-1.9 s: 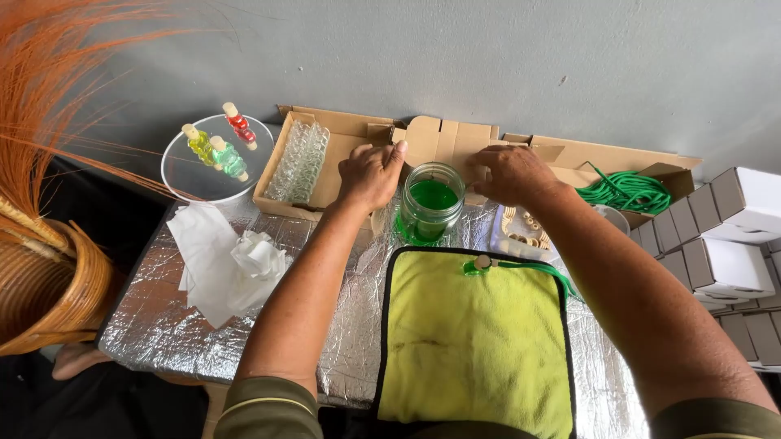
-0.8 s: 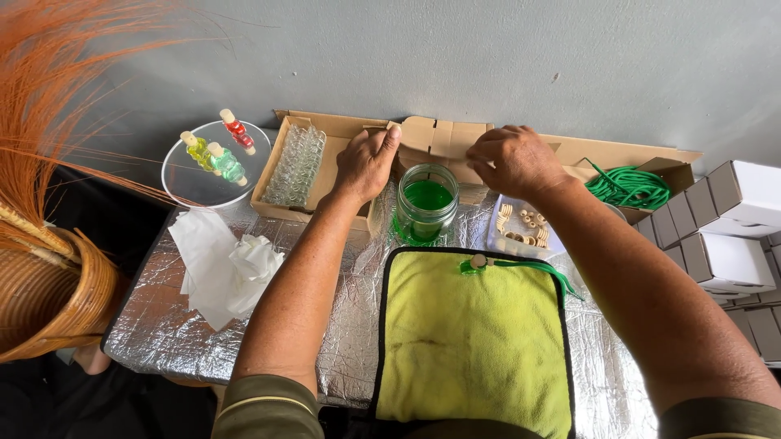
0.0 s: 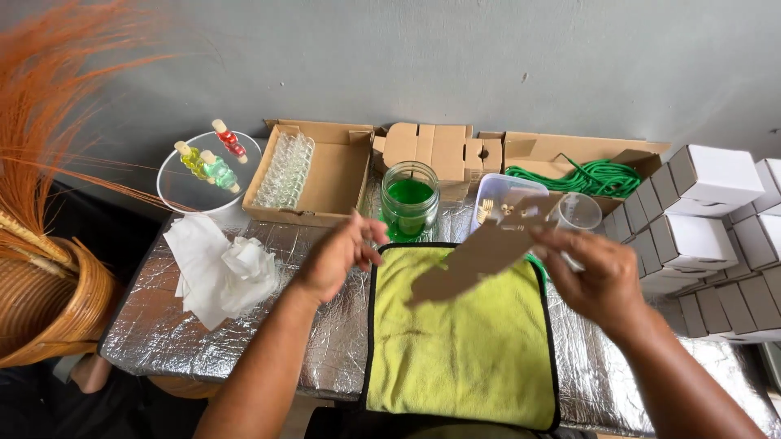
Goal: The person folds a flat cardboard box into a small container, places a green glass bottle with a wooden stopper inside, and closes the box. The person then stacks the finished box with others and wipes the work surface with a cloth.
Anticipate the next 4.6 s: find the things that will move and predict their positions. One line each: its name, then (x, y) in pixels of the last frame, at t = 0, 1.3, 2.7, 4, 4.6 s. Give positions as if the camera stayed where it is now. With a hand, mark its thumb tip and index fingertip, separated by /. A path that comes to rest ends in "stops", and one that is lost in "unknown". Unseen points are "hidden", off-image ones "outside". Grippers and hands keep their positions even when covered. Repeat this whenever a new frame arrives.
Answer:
small folding cardboard box: (478, 257) (477, 329) (478, 336) (476, 335) (484, 343)
left hand: (352, 211)/(386, 228) (434, 307)/(438, 276) (461, 306)/(465, 290) (459, 307)/(466, 292) (466, 315)/(474, 296)
right hand: (543, 250)/(535, 246) (509, 311)/(505, 283) (492, 321)/(489, 301) (523, 314)/(506, 295) (521, 319)/(505, 293)

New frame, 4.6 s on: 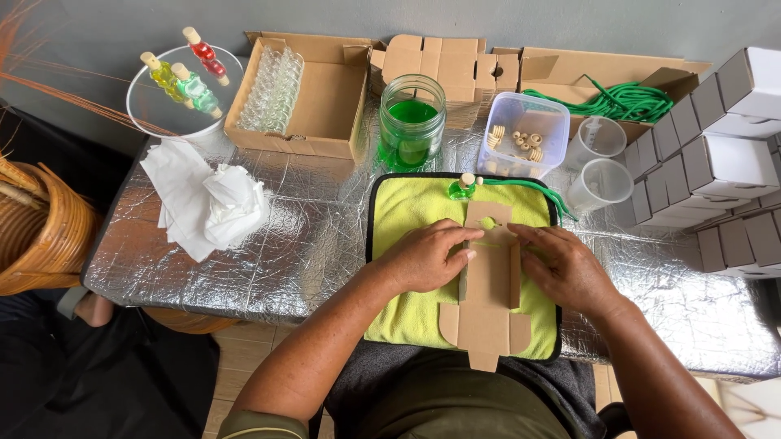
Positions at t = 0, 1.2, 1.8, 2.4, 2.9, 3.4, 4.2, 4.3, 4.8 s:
small folding cardboard box: (487, 280) (489, 285) (488, 291) (488, 295) (487, 297) (487, 300) (491, 294) (502, 294) (500, 271)
left hand: (469, 250)/(479, 233) (464, 255)/(461, 235) (467, 252)/(474, 227) (468, 250)/(475, 236) (470, 251)/(475, 233) (475, 255)/(474, 241) (466, 244)/(464, 238) (472, 252)/(462, 254) (463, 259)/(452, 256)
right hand: (527, 258)/(512, 230) (524, 252)/(511, 217) (524, 251)/(513, 228) (532, 247)/(516, 237) (513, 258)/(505, 239) (503, 255)/(505, 242) (502, 241)/(502, 227) (500, 238)/(494, 222) (478, 239)/(466, 228)

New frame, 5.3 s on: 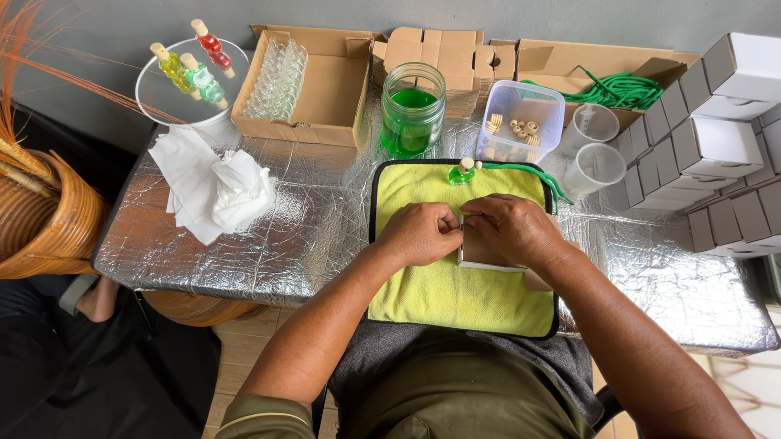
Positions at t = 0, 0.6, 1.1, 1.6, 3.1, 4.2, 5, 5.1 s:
left hand: (467, 235)/(457, 233) (461, 232)/(453, 238) (460, 239)/(451, 251) (462, 242)/(450, 251) (476, 273)/(476, 212) (478, 314)/(471, 251) (476, 295)/(468, 241) (477, 294)/(468, 241)
right hand: (474, 219)/(466, 211) (475, 219)/(467, 212) (475, 221)/(466, 211) (477, 223)/(469, 209) (522, 245)/(509, 231) (525, 261)/(520, 244) (524, 251)/(500, 241) (525, 249)/(499, 241)

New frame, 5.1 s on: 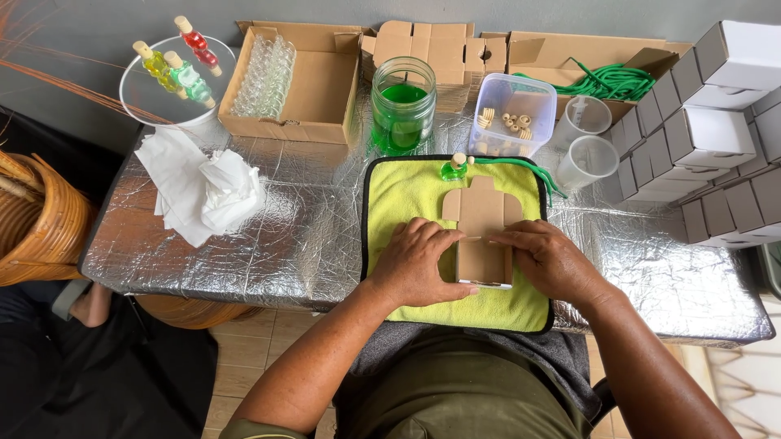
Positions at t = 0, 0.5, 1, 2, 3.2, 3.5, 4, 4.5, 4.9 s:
left hand: (470, 292)/(461, 238) (443, 224)/(440, 206) (459, 216)/(455, 201) (465, 216)/(462, 192) (481, 253)/(451, 183) (485, 292)/(467, 235) (484, 291)/(463, 237) (482, 292)/(466, 235) (480, 290)/(470, 241)
right hand: (518, 245)/(491, 237) (519, 229)/(492, 223) (513, 233)/(493, 226) (499, 211)/(491, 198) (495, 199)/(488, 177) (497, 194)/(488, 187) (505, 215)/(499, 208) (497, 218)/(504, 219) (489, 232)/(494, 215)

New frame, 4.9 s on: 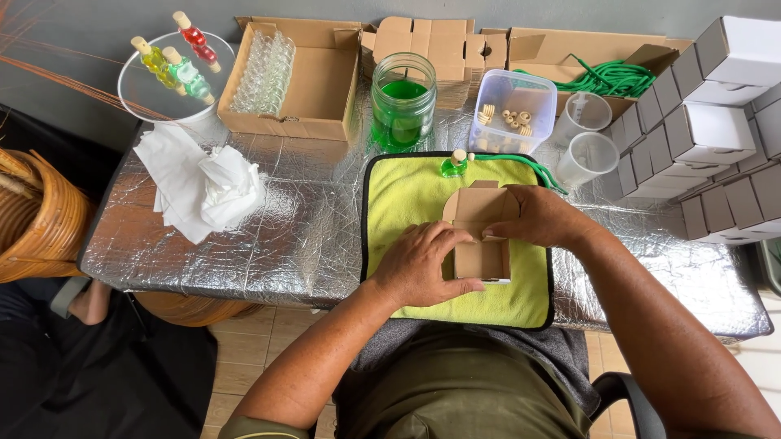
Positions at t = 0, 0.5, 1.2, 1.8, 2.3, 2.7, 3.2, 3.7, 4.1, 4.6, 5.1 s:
small folding cardboard box: (480, 235) (481, 242) (482, 225) (484, 222) (484, 222) (484, 222) (484, 222) (482, 228) (467, 203) stops
small green bottle with wooden stopper and cord: (454, 166) (454, 166) (454, 166) (454, 166) (448, 159) (473, 155) (506, 173) (520, 207) (484, 226) (476, 226) (474, 227)
left hand: (481, 286)/(471, 238) (481, 283)/(466, 237) (482, 270)/(438, 180) (446, 173)/(443, 142) (453, 168)/(453, 157) (478, 163)/(478, 145) (508, 175)/(499, 164) (492, 284)/(477, 210) (471, 256)/(465, 202) (468, 255)/(459, 216) (468, 251)/(459, 223)
right hand: (489, 229)/(494, 212) (493, 225)/(487, 218) (496, 212)/(490, 199) (516, 201)/(524, 172) (530, 199)/(532, 181) (524, 188)/(563, 129) (524, 190)/(531, 157) (515, 228)/(529, 187) (493, 242)/(482, 210) (487, 231)/(475, 208) (517, 229)/(504, 212)

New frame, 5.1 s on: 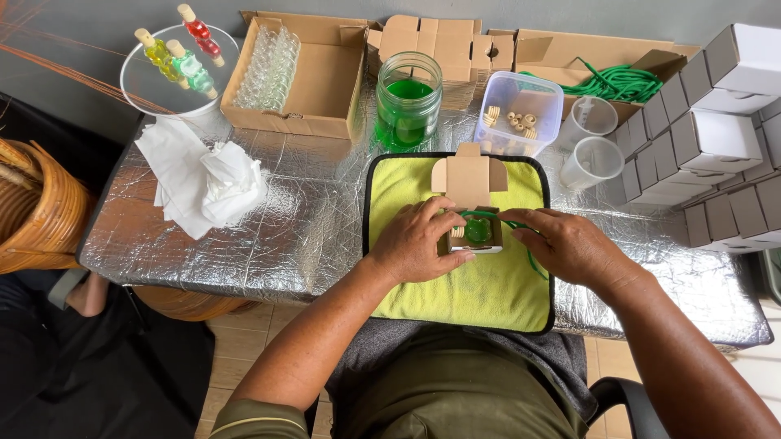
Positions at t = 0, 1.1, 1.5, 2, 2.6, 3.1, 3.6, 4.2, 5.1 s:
left hand: (469, 253)/(461, 225) (484, 273)/(480, 217) (492, 260)/(487, 231) (469, 240)/(469, 238) (462, 228)/(468, 233) (465, 238)/(464, 245) (459, 237)/(454, 242) (461, 257)/(454, 240) (460, 249)/(445, 234)
right hand: (519, 232)/(506, 214) (511, 244)/(506, 237) (493, 244)/(492, 239) (495, 248)/(487, 229) (487, 254)/(490, 245) (489, 252)/(485, 242) (490, 251)/(485, 241) (486, 257)/(482, 246) (484, 254)/(488, 243)

